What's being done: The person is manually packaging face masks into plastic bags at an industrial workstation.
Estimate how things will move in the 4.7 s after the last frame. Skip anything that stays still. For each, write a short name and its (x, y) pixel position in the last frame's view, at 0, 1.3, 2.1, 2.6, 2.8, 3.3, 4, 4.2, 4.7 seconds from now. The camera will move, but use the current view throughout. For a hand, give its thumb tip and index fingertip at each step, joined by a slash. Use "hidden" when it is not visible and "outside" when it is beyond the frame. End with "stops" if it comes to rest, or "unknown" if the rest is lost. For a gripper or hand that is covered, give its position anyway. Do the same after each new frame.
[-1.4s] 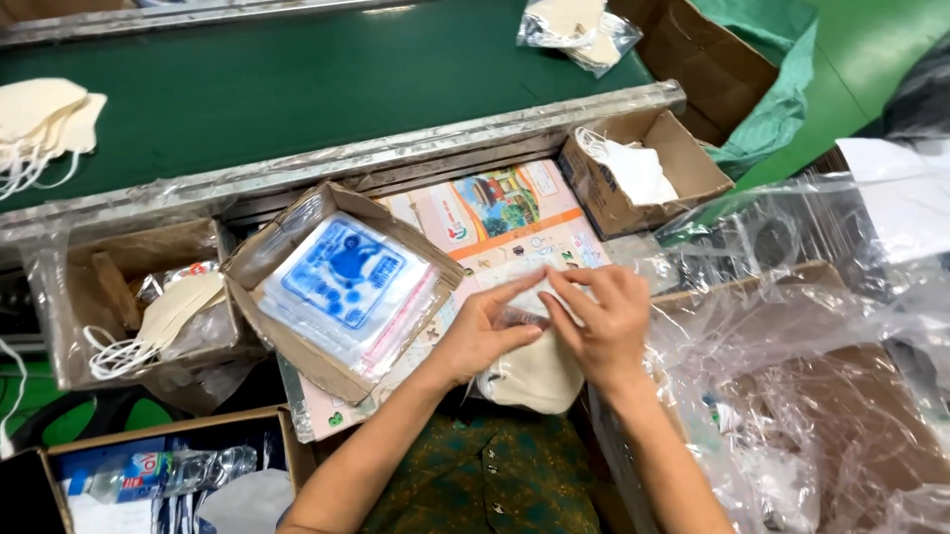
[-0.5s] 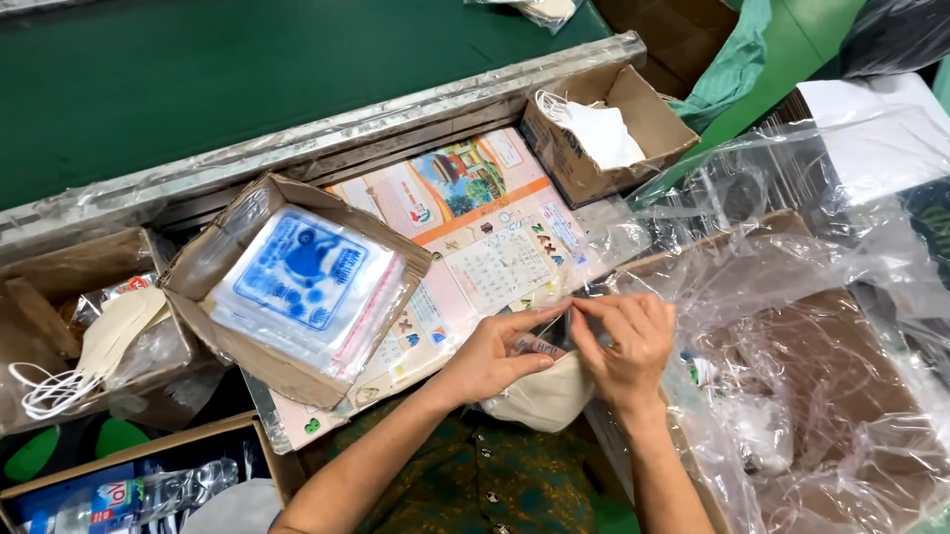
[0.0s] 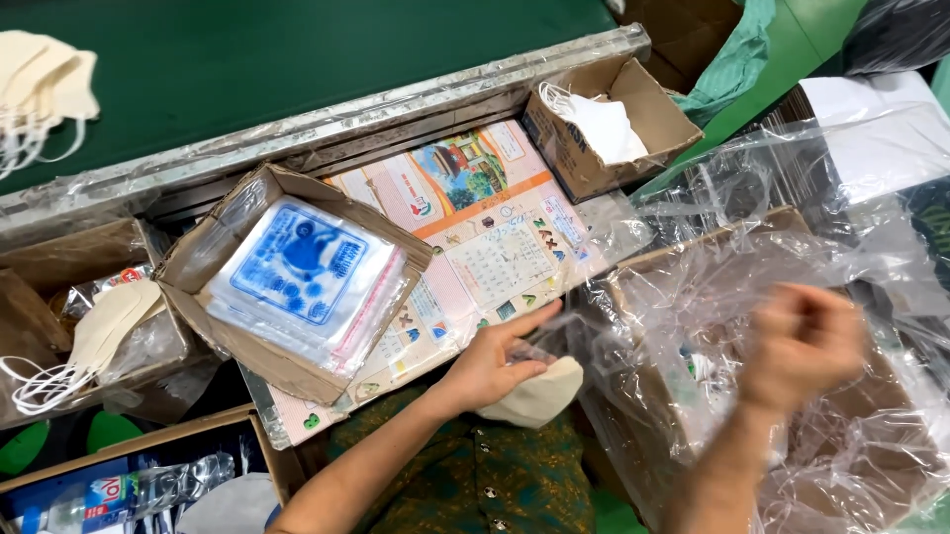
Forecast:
clear bag of cream masks: (534, 386) (550, 356) (510, 338) (463, 62) (554, 5) stops
stack of cream face masks: (37, 82) (37, 82) (37, 82) (37, 82) (58, 54) (361, 160) (522, 263) (487, 266) (490, 303)
left hand: (543, 371)/(560, 306) (548, 332)/(549, 274) (430, 275)/(442, 285) (250, 73)/(167, 7) (177, 79)/(54, 18) (348, 173)/(354, 138) (501, 332)/(480, 272) (469, 313)/(465, 293) (495, 328)/(469, 272)
right hand: (766, 291)/(774, 292) (788, 357)/(812, 330) (595, 282)/(585, 288) (503, 87)/(513, 71) (486, 121)/(492, 89) (473, 176)/(479, 110) (545, 263)/(554, 246) (519, 286)/(576, 218) (497, 318)/(492, 270)

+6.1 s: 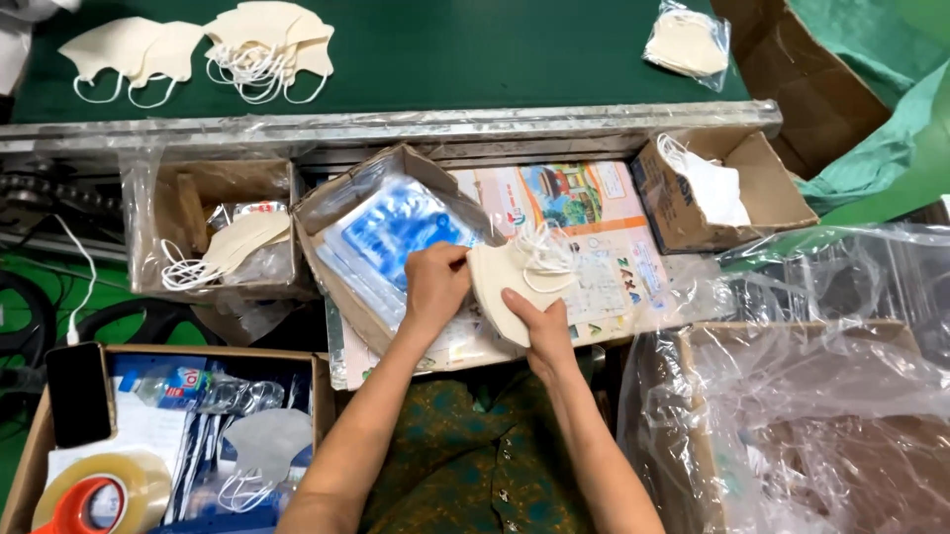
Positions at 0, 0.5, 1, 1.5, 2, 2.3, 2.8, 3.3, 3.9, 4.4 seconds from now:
stack of cream face masks: (522, 282) (510, 284) (577, 289) (570, 322) (586, 362) (592, 378) (613, 359) (615, 366) (586, 351) (591, 80)
clear plastic bag with blue print: (416, 237) (504, 278) (573, 290) (567, 320) (584, 349) (589, 363) (611, 346) (612, 353) (581, 348) (594, 76)
left hand: (472, 259)/(472, 253) (507, 283)/(507, 242) (563, 330)/(585, 229) (568, 319)/(582, 290) (576, 337)/(596, 275) (585, 360)/(609, 298) (602, 343)/(603, 271) (601, 340)/(614, 279) (534, 273)/(535, 293) (403, 78)/(357, 16)
right hand: (507, 296)/(513, 276) (527, 284)/(532, 262) (586, 311)/(593, 300) (584, 329)/(590, 308) (625, 302)/(634, 289) (622, 303)/(627, 290) (850, 460)/(875, 435) (666, 358)/(656, 329) (690, 338)/(672, 345) (645, 131)/(660, 130)

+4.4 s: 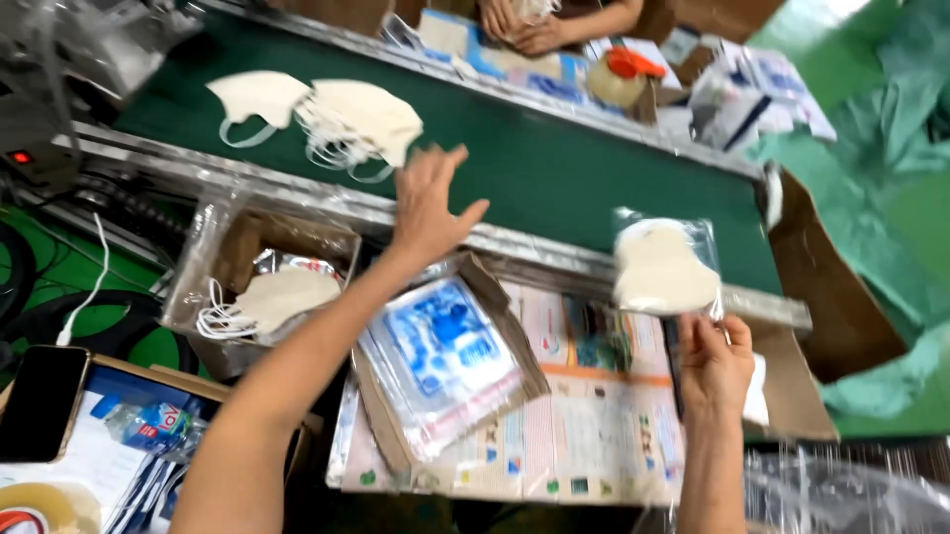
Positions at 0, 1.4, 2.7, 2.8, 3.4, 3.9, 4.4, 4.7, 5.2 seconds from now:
stack of cream face masks: (663, 270) (751, 252) stops
clear plastic bag with blue print: (665, 264) (753, 253) stops
stack of cream face masks: (361, 122) (772, 510) (590, 524) (582, 516) (629, 489) (623, 463) (636, 533) outside outside
clear plastic bag with blue print: (442, 352) (442, 352) (442, 352) (442, 352) (442, 355) (497, 394) (603, 499) (636, 515) (617, 515)
left hand: (484, 210)/(460, 149) (569, 483)/(569, 423) (565, 511)/(586, 491) (560, 504)/(571, 486) (487, 351)/(486, 351) (536, 405)/(538, 391) (606, 508)/(631, 482) outside/(657, 476) (603, 518)/(621, 490)
right hand: (699, 323)/(714, 327) (710, 477)/(733, 461) (555, 485)/(599, 419) (549, 494)/(580, 436) (584, 491)/(596, 469) (579, 459)/(587, 439) (627, 504)/(639, 495) outside/(648, 528) outside/(629, 516)

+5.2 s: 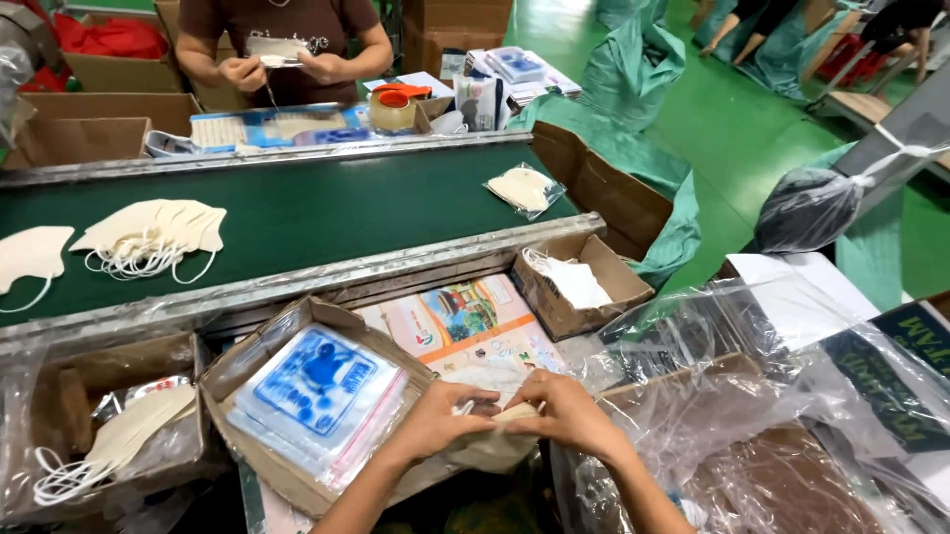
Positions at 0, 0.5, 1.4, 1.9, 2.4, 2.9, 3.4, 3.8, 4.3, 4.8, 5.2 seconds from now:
stack of cream face masks: (494, 415) (511, 451) (527, 451) (518, 472) (517, 495) (460, 398) (514, 196) stops
clear plastic bag with blue print: (494, 412) (503, 426) (520, 431) (511, 456) (509, 488) (458, 393) (518, 196) stops
stack of cream face masks: hidden hidden hidden hidden (5, 234) (5, 234) (5, 234) (5, 234) (5, 234) (5, 234) (174, 214)
left hand: (491, 424)/(498, 397) (494, 413)/(496, 363) (512, 419)/(499, 355) (495, 421)/(499, 371) (432, 402)/(448, 402) (381, 337)/(370, 316) (210, 342)/(183, 322) (193, 335)/(183, 316) (222, 261)/(229, 244) (218, 240)/(190, 200) (206, 225)/(188, 215)
right hand: (511, 435)/(511, 411) (548, 375)/(548, 355) (744, 497)/(756, 494) (563, 423)/(549, 404) (565, 421)/(556, 421) (480, 346)/(506, 345) (441, 310)/(435, 300) (452, 347)/(447, 346) (484, 350)/(480, 352) (489, 350)/(478, 363) (479, 347)/(471, 361)

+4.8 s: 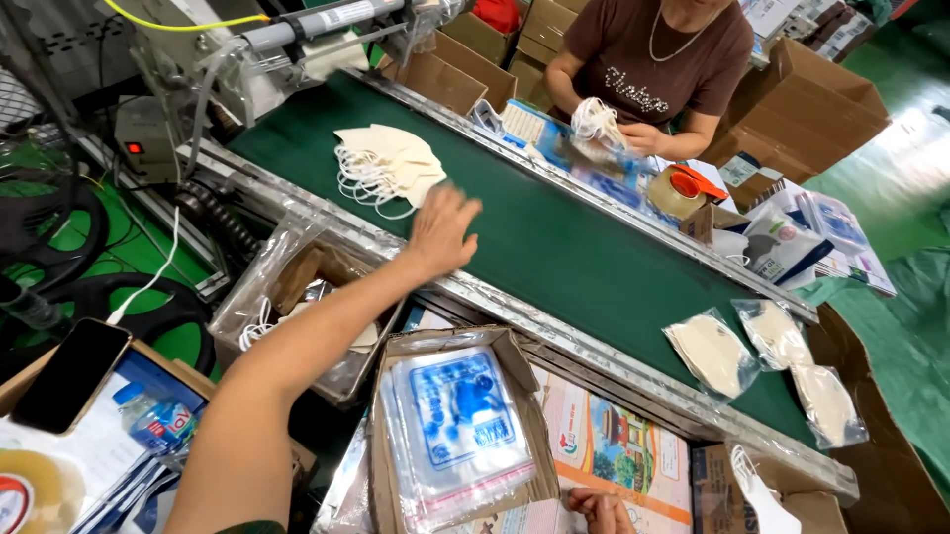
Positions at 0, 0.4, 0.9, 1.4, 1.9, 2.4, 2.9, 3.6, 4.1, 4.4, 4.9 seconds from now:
stack of cream face masks: (389, 163) (454, 197) (592, 500) outside outside outside outside outside outside outside outside
clear plastic bag with blue print: (460, 415) (460, 415) (460, 415) (460, 415) (460, 415) (460, 415) (460, 415) (464, 429) (575, 533) outside outside
left hand: (472, 242)/(478, 199) (464, 214)/(457, 198) (562, 493)/(582, 465) outside/(564, 511) outside outside outside (515, 464)/(516, 457) (567, 533)/(581, 479) outside outside
right hand: (609, 496)/(589, 498) (608, 494)/(591, 500) (632, 492)/(643, 449) outside outside outside outside outside outside outside outside

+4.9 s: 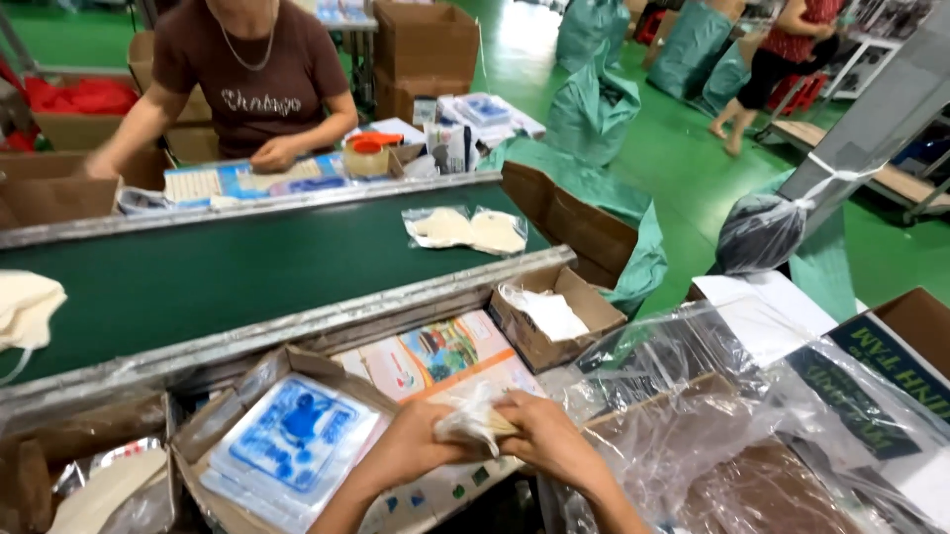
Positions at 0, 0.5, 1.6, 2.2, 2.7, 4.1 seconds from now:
stack of cream face masks: (475, 420) (470, 473) (495, 503) (511, 480) (500, 512) (455, 418)
clear plastic bag with blue print: (473, 420) (470, 471) (490, 495) (506, 473) (498, 511) (452, 416)
left hand: (478, 462)/(477, 427) (480, 466)/(484, 440) (487, 490)/(487, 417) (499, 464)/(490, 399) (436, 458)/(454, 448) (375, 383)/(371, 347)
right hand: (501, 453)/(493, 433) (492, 475)/(490, 452) (620, 398)/(620, 396) (595, 462)/(593, 418) (564, 464)/(547, 457) (505, 385)/(518, 380)

